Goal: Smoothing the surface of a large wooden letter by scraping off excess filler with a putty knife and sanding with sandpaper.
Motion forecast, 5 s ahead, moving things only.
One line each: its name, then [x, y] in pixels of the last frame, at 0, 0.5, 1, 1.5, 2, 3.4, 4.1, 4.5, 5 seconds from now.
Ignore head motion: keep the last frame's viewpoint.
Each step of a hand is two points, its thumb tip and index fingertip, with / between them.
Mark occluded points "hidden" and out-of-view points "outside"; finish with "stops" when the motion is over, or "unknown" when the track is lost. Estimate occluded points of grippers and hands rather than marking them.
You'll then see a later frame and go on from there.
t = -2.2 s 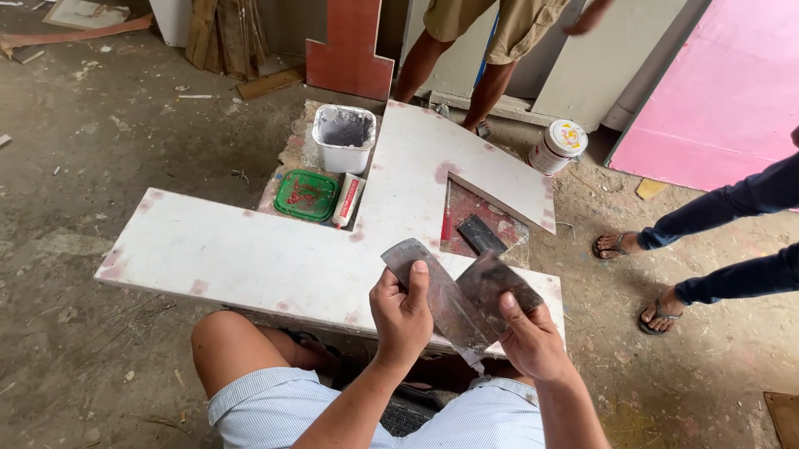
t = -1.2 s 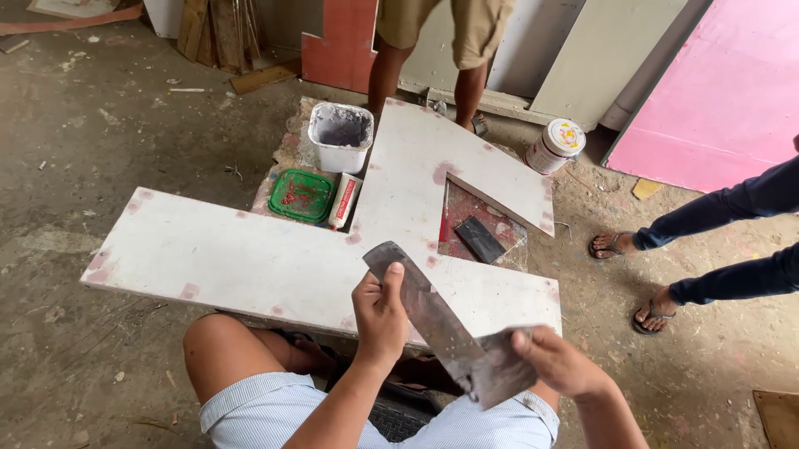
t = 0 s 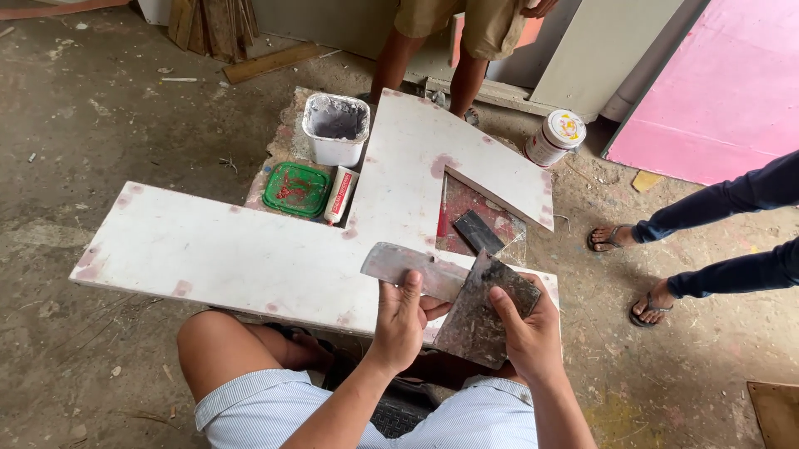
long narrow metal putty knife: [418, 271] [438, 284] [409, 317] [394, 292] [410, 276] [408, 222] [407, 214] stops
wide rectangular metal scraper: [487, 311] [483, 314] [499, 267] [507, 303] [463, 352] [570, 260] [498, 138] [493, 138] [492, 129]
left hand: [414, 279]/[415, 264] [442, 292]/[447, 264] [424, 303]/[425, 316] [372, 260]/[383, 264] [397, 255]/[393, 267] [411, 196]/[410, 209] [411, 193]/[410, 199] stops
right hand: [497, 291]/[503, 287] [491, 293]/[500, 287] [516, 246]/[521, 250] [537, 297]/[533, 272] [470, 326]/[461, 344] [584, 256]/[577, 241] [504, 138]/[493, 133] [498, 143]/[490, 138] [504, 133]/[494, 129]

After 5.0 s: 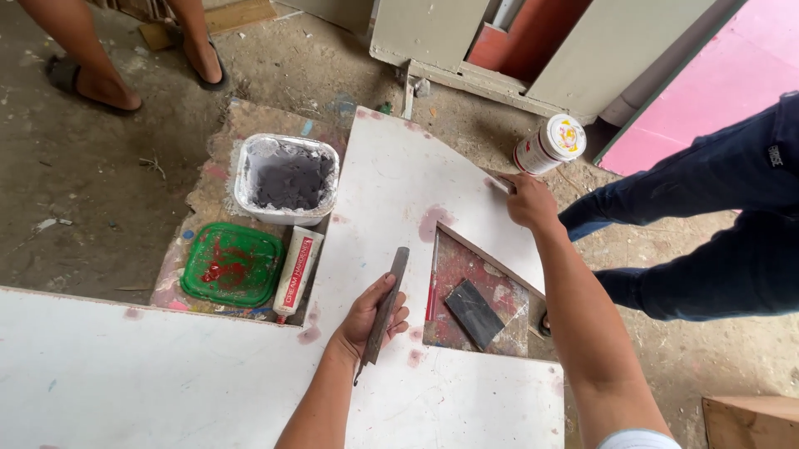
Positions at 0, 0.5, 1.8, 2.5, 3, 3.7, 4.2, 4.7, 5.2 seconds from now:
long narrow metal putty knife: [385, 308] [385, 309] [384, 307] [383, 307] [383, 307] [382, 306] [381, 306] [383, 299] [376, 342]
wide rectangular metal scraper: [498, 181] [493, 193] [491, 187] [489, 212] [500, 182] [487, 187] [492, 193] [537, 319] [458, 380]
left hand: [392, 278]/[392, 287] [392, 279]/[391, 287] [394, 276]/[389, 291] [393, 276]/[385, 294] [390, 277]/[387, 290] [393, 275]/[388, 292] [389, 278]/[384, 296] [387, 271]/[390, 285] [370, 326]/[374, 320]
right hand: [515, 192]/[501, 178] [502, 202]/[491, 186] [504, 194]/[490, 177] [492, 181]/[496, 193] [516, 191]/[501, 176] [500, 199]/[483, 183] [515, 201]/[490, 191] [546, 310]/[553, 280] [474, 365]/[478, 342]

